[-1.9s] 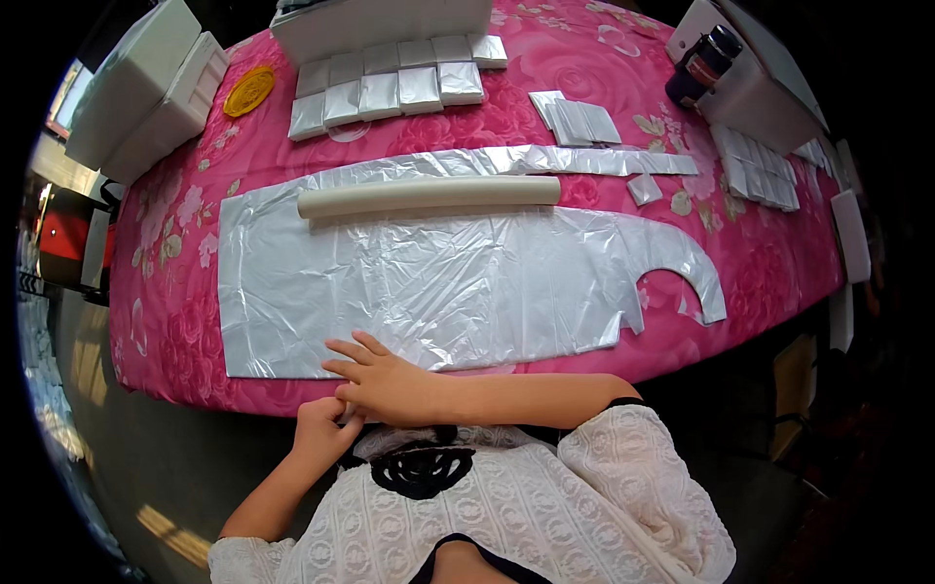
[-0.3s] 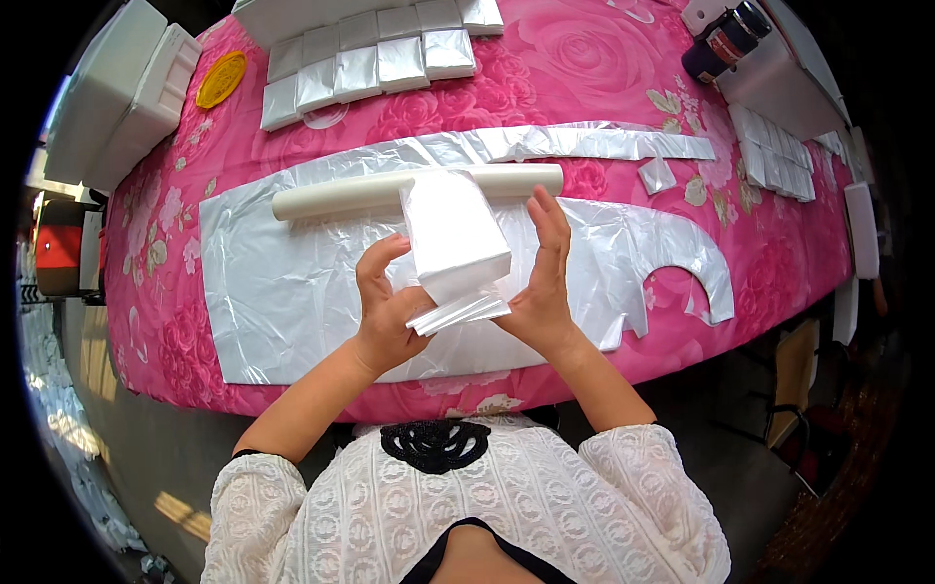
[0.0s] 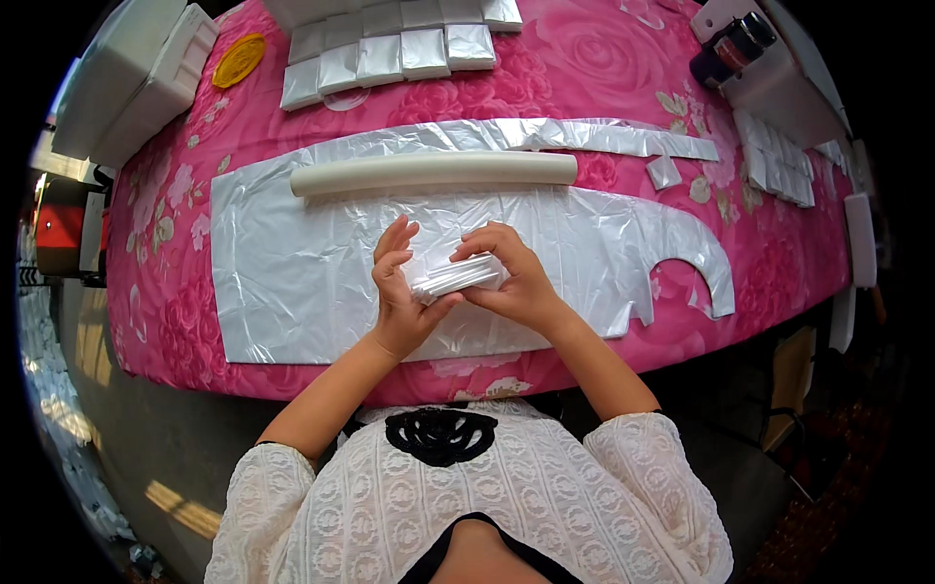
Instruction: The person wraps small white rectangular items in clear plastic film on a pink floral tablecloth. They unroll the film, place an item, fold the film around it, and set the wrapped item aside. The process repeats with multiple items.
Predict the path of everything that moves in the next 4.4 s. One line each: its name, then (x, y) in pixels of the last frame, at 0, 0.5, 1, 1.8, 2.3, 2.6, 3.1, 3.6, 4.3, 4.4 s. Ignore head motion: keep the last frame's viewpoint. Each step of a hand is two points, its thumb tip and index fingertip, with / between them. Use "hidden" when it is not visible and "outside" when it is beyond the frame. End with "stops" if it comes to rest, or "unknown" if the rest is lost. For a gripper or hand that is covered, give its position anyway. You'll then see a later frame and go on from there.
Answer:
white plastic tube: (434, 169) (434, 169) (434, 169) (434, 169) (434, 169) (422, 176) (435, 191) (448, 245) (480, 274) (490, 278)
stack of folded white plastic packets: (457, 276) (458, 286) (524, 163) (521, 51) (516, 46) stops
thin translucent plastic apron: (438, 226) (438, 226) (438, 226) (438, 226) (438, 226) (438, 226) (438, 226) (438, 226) (509, 231) (517, 238)
left hand: (463, 298)/(411, 250) (476, 305)/(443, 264) (463, 296)/(440, 259) (464, 305)/(449, 263) (467, 305)/(456, 265) (470, 299)/(461, 263) (478, 293)/(471, 257) (479, 293)/(461, 237) (502, 329)/(500, 278) (508, 336)/(510, 287)
right hand: (461, 296)/(460, 256) (455, 300)/(455, 264) (522, 188)/(519, 166) (513, 83)/(555, 42) (510, 76)/(545, 46) (497, 145)/(512, 101) (555, 237)/(553, 171) (492, 291)/(494, 253) (687, 236)/(691, 231) (689, 240)/(694, 238)

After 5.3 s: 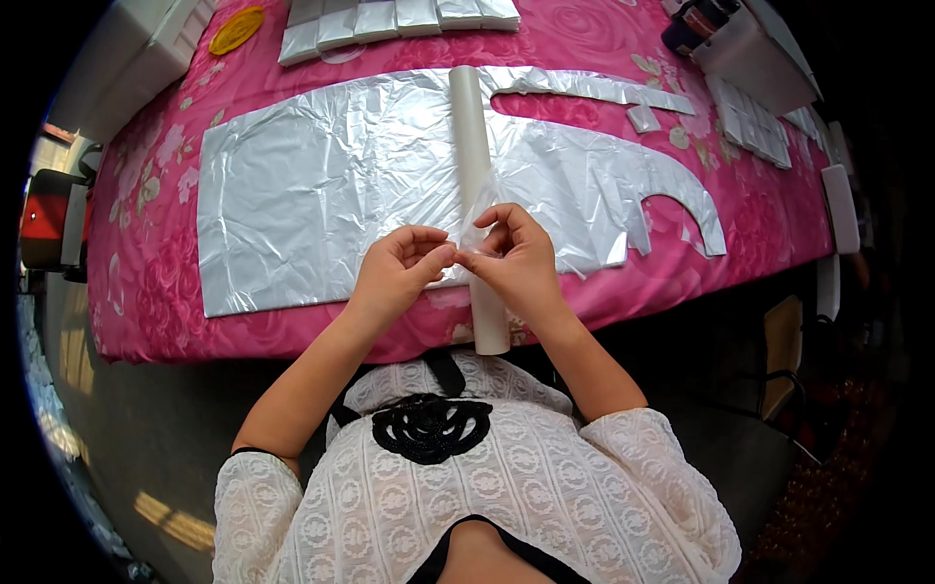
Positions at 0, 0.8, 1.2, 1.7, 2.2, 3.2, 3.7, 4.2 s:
thin translucent plastic apron: (489, 197) (491, 197) (484, 204) (491, 206) (442, 223) (429, 193) (422, 176) (432, 165)
left hand: (450, 248)/(446, 240) (453, 238)/(460, 248) (431, 230)/(442, 240) (375, 212)/(392, 220) (417, 232)/(415, 225) (463, 228)/(461, 175) (459, 234)/(457, 181) (457, 239)/(454, 183)
right hand: (458, 254)/(475, 226) (469, 267)/(471, 224) (467, 262)/(473, 223) (684, 199)/(686, 177) (489, 309)/(516, 319) (490, 327)/(514, 331) (460, 141)/(479, 145) (642, 67)/(620, 60)

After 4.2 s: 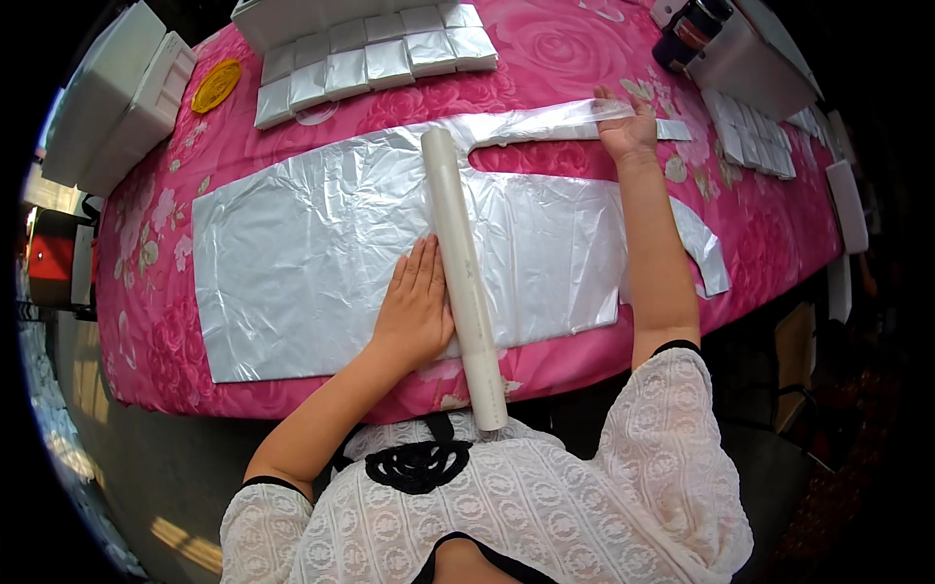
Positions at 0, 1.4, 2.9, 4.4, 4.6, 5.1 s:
white plastic tube: (465, 274) (449, 274) (244, 300) (340, 271) (360, 274) (377, 362)
thin translucent plastic apron: (416, 226) (370, 254) (221, 270) (329, 236) (362, 236) (386, 331)
left hand: (445, 303)/(438, 247) (163, 321)/(157, 314) (280, 432)/(289, 392) (347, 380)/(376, 374) (332, 356)/(365, 367) (353, 434)/(363, 431)
right hand: (634, 93)/(610, 87) (439, 350)/(416, 287) (204, 301)/(224, 263) (302, 349)/(312, 286) (319, 335)/(333, 288) (451, 183)/(446, 177)

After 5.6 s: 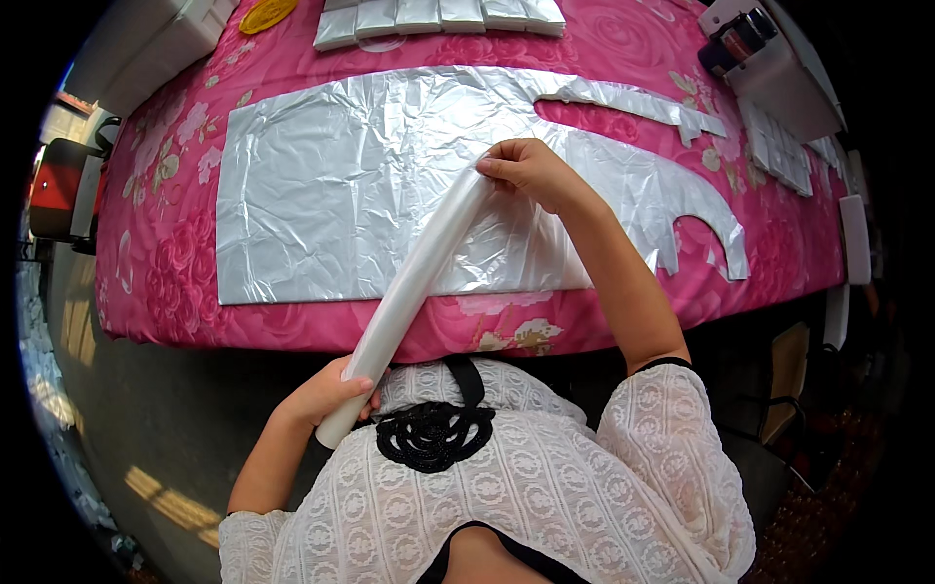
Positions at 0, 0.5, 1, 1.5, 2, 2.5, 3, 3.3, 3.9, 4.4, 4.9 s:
white plastic tube: (405, 299) (371, 361) (443, 217) (453, 207) (513, 200) (450, 102) stops
thin translucent plastic apron: (419, 269) (537, 173) (470, 181) (465, 171) (447, 219) (448, 211) (446, 212) (452, 213) (444, 182) (442, 172) (445, 173)
left hand: (371, 379)/(387, 375) (313, 429)/(323, 400) (417, 301)/(436, 251) (473, 342)/(475, 261) (487, 340)/(483, 269) (464, 353)/(485, 293) (436, 326)/(458, 296) (427, 303)/(451, 273) (417, 217)/(412, 188) (459, 263)/(447, 205) (431, 226)/(442, 195)
right hand: (478, 164)/(478, 171) (622, 96)/(620, 103) (501, 89)/(502, 93) (486, 225)/(477, 188) (553, 227)/(549, 190) (483, 110)/(469, 81) (487, 249)/(451, 230) (481, 268)/(448, 244) (468, 205)/(471, 213) (471, 217)/(472, 172) (485, 195)/(452, 177)

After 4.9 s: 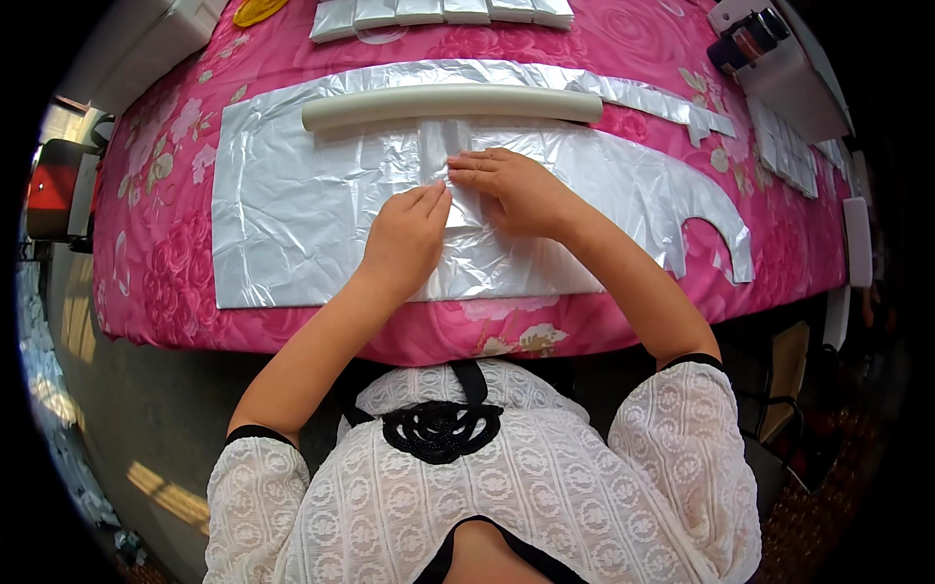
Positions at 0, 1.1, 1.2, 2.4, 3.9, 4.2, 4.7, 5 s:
white plastic tube: (453, 101) (453, 101) (453, 101) (453, 101) (463, 216) (504, 221) (540, 224) (549, 227)
thin translucent plastic apron: (450, 178) (450, 184) (452, 184) hidden (186, 201) stops
thin translucent plastic apron: (387, 175) (387, 175) (387, 175) (387, 175) (387, 175) (387, 175) (596, 200) (703, 234)
left hand: (434, 226)/(446, 195) (437, 207)/(419, 149) (444, 212)/(430, 152) (349, 345)/(367, 338) (466, 236)/(451, 170) (519, 247)/(510, 175) (560, 264)/(559, 204) (576, 268)/(581, 210)
right hand: (489, 194)/(456, 175) (464, 183)/(477, 199) (464, 183)/(477, 199) (321, 363)/(311, 311) (503, 263)/(503, 226) (602, 203)/(616, 168) (710, 210)/(713, 206) (696, 212)/(705, 216)

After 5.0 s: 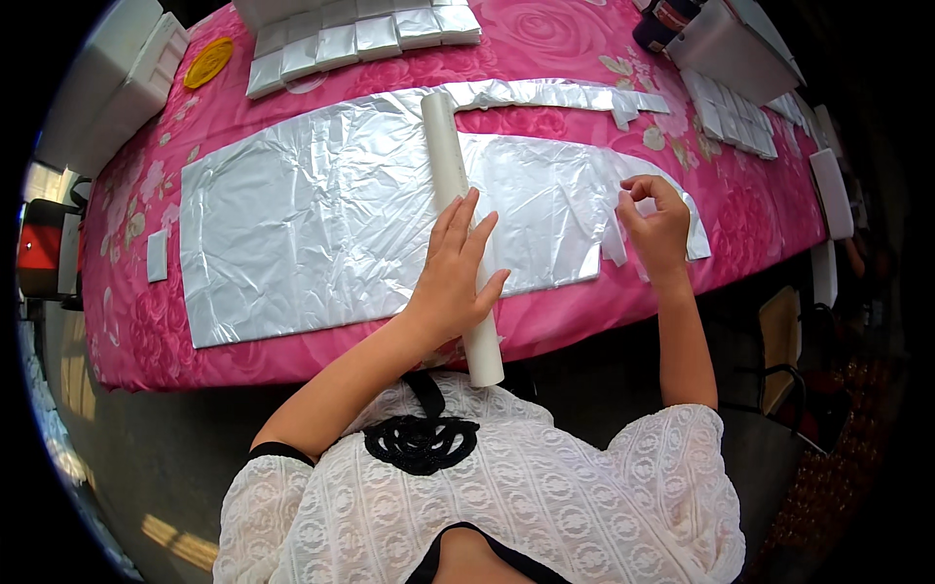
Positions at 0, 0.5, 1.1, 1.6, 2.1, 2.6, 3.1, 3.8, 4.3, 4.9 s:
thin translucent plastic apron: (489, 204) (435, 210) (475, 213) (445, 238) (450, 240) (416, 238) (398, 224) (399, 194) (399, 178) (375, 205)
left hand: (501, 271)/(494, 214) (458, 267)/(461, 238) (440, 253)/(456, 253) (439, 294)/(424, 302) (408, 240)/(400, 261) (329, 259)/(331, 260) (266, 228)/(264, 204) (429, 245)/(424, 196) unknown
right hand: (624, 193)/(634, 195) (639, 192)/(672, 169) (464, 302)/(464, 263) (441, 315)/(442, 278) (624, 209)/(622, 207) (486, 347)/(510, 338) (475, 350)/(497, 351) (426, 173)/(457, 189) (655, 79)/(630, 61) (181, 288)/(199, 236)

